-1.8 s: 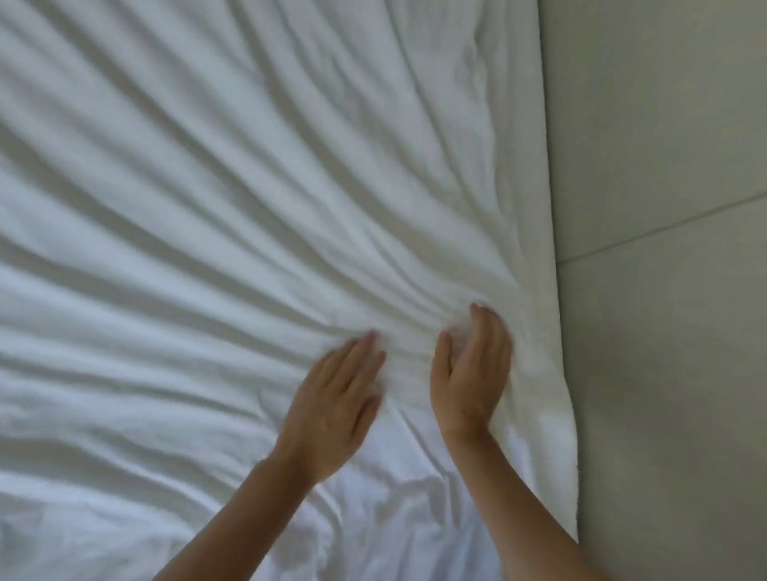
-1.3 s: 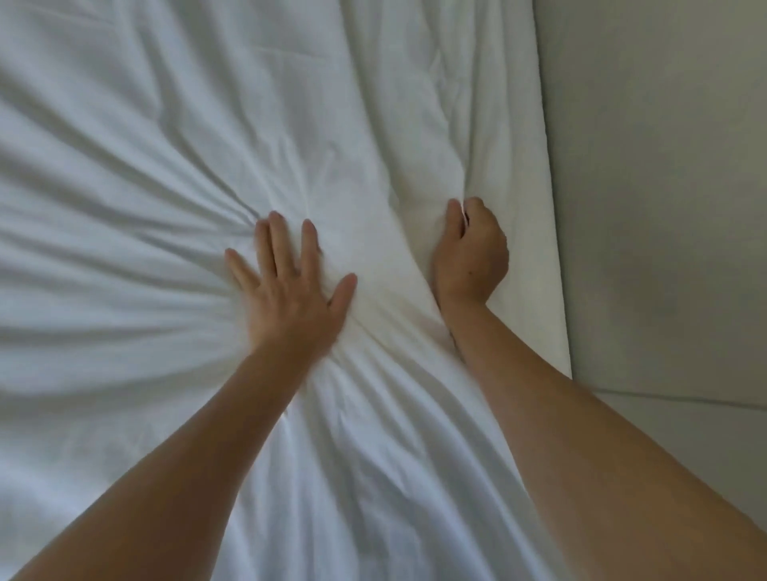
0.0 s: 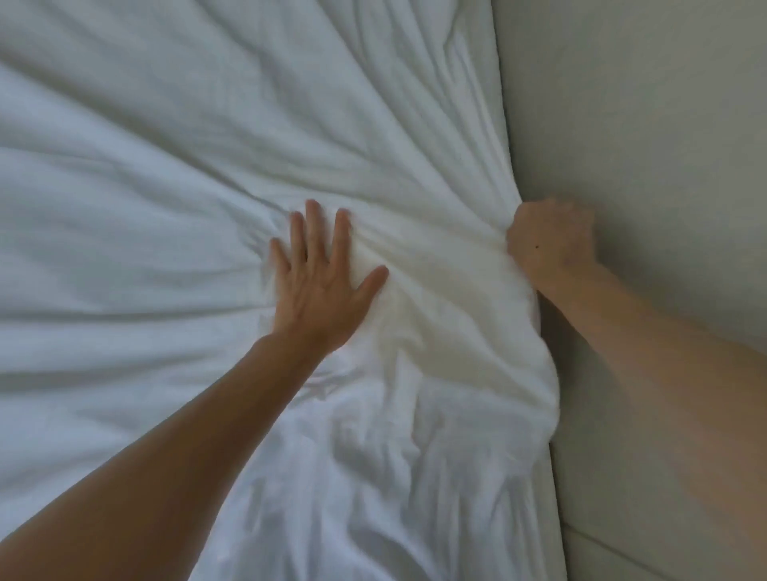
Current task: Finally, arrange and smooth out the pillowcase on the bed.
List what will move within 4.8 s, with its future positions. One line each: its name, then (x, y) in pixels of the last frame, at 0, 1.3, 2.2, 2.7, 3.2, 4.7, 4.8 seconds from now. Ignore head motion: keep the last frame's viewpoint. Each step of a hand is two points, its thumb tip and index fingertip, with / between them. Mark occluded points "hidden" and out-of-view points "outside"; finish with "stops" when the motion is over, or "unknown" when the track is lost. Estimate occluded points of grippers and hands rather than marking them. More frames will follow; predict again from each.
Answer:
white bed sheet: (258, 252) (311, 145) (367, 408) outside outside outside outside
left hand: (379, 258)/(334, 203) (349, 204)/(334, 161) (375, 344)/(327, 289) outside outside outside outside
right hand: (528, 218)/(526, 230) (505, 179)/(512, 151) (483, 411)/(506, 372) outside/(479, 570) outside outside outside

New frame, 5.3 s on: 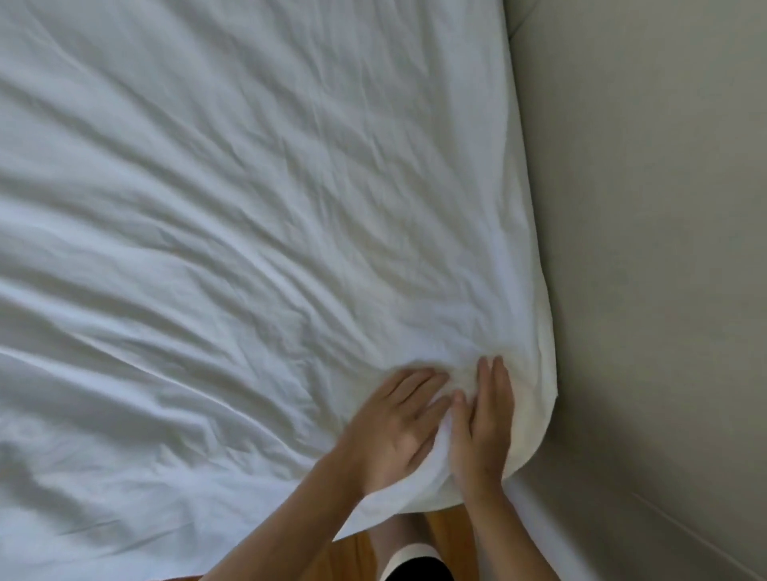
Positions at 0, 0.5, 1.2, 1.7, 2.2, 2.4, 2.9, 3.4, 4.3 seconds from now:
white bed sheet: (264, 270) (297, 272) (174, 276) outside outside outside outside outside outside
left hand: (437, 416)/(443, 398) (459, 380)/(465, 352) (88, 323)/(68, 279) outside outside outside outside outside outside
right hand: (459, 385)/(489, 356) (417, 214)/(429, 175) (460, 306)/(496, 290) outside outside outside outside outside outside

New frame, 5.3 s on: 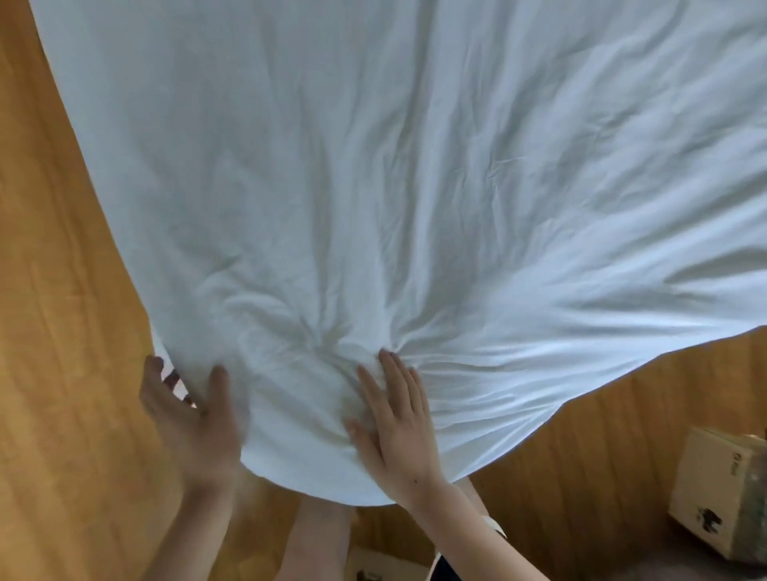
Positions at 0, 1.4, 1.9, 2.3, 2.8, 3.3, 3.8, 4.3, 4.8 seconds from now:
white bed sheet: (407, 210) hidden (379, 224) (384, 218) (438, 203) (534, 179) (509, 209) (488, 219) (492, 214)

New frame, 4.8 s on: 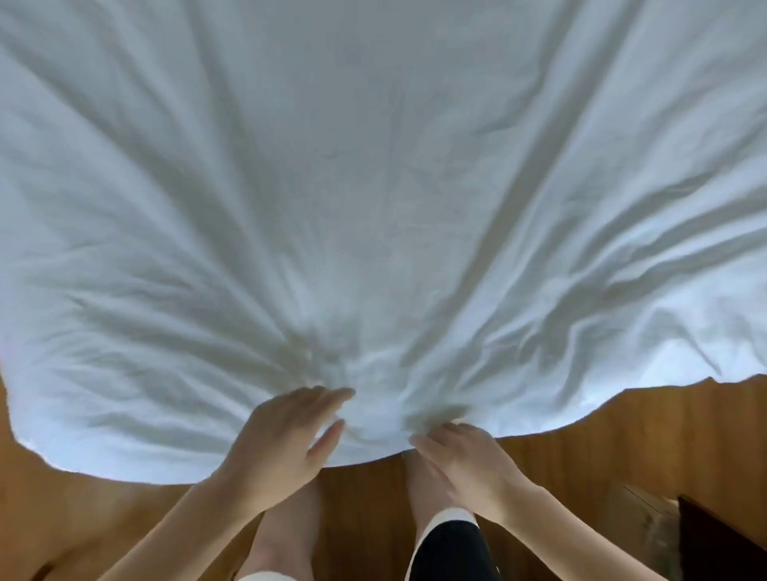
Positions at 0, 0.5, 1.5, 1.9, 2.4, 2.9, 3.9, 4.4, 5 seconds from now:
white bed sheet: (372, 222) (373, 228) (680, 176) (745, 152) outside outside outside outside outside
left hand: (347, 418)/(355, 397) (223, 398)/(174, 355) (721, 327)/(720, 284) (721, 178)/(716, 140) outside outside outside outside outside
right hand: (430, 456)/(414, 442) (476, 371)/(494, 316) outside outside outside outside outside outside outside

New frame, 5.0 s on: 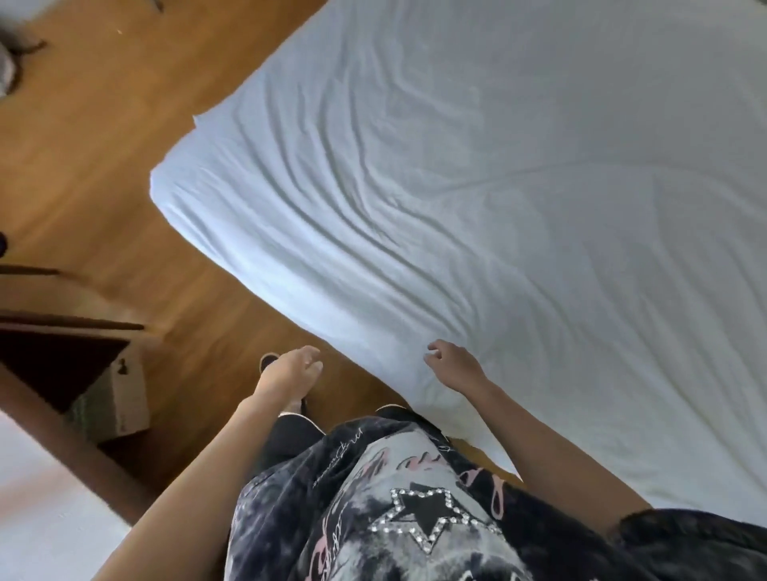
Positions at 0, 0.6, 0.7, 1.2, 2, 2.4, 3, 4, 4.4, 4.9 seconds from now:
left hand: (320, 361)/(319, 350) (114, 244)/(124, 244) (101, 216)/(112, 218) (23, 100)/(37, 110) outside outside outside outside outside outside
right hand: (427, 354)/(429, 347) (196, 228)/(212, 230) (185, 204)/(202, 208) (108, 96)/(127, 107) outside/(140, 14) outside outside outside outside outside

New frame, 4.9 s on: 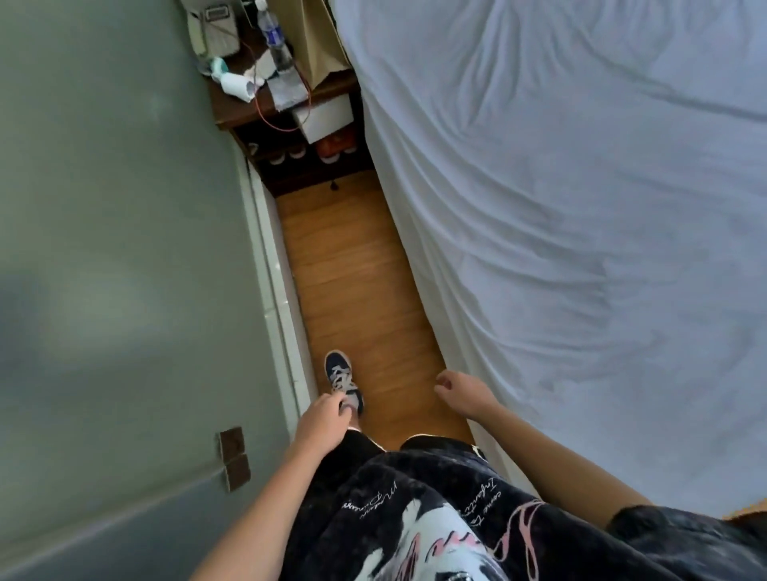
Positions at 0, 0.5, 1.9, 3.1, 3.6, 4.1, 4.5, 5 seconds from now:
white bed sheet: (593, 228) (593, 228) (593, 228) (437, 46) (461, 52) (448, 65) (457, 99) (473, 148)
left hand: (347, 404)/(348, 399) (306, 223)/(311, 224) (383, 22)/(388, 30) outside outside (396, 4)/outside (412, 114)/(427, 111) (389, 139)/(386, 134)
right hand: (435, 385)/(437, 377) (372, 220)/(378, 224) (419, 67)/(435, 72) (384, 37)/(395, 31) (373, 44)/(380, 41) (401, 67)/(412, 63) (434, 142)/(450, 153) (436, 206)/(435, 229)

